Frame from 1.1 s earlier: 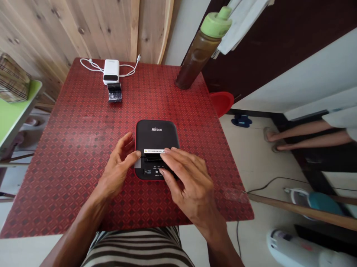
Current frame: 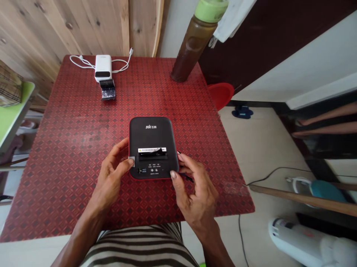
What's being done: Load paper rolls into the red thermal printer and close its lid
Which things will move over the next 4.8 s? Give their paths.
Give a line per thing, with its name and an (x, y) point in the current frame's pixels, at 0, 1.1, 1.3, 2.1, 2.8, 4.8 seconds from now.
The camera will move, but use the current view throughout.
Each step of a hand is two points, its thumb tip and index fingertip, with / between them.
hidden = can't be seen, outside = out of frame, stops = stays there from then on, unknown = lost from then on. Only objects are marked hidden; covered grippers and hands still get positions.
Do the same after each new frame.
black paper roll with white core: hidden hidden hidden (152, 140) (182, 135) (181, 132)
black paper roll with white core: hidden hidden hidden hidden (178, 158) (151, 142)
right hand: (174, 171)/(178, 156) (150, 139)/(147, 143) (150, 136)/(143, 137) (159, 140)/(155, 138) (175, 137)/(180, 132) (152, 141)/(146, 146)

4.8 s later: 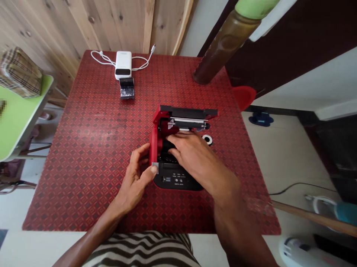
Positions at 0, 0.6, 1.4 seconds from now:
left hand: (157, 163)/(153, 145) (138, 141)/(141, 133) (167, 102)/(167, 116)
right hand: (171, 146)/(165, 151) (183, 157)/(174, 159) (184, 168)/(177, 173)

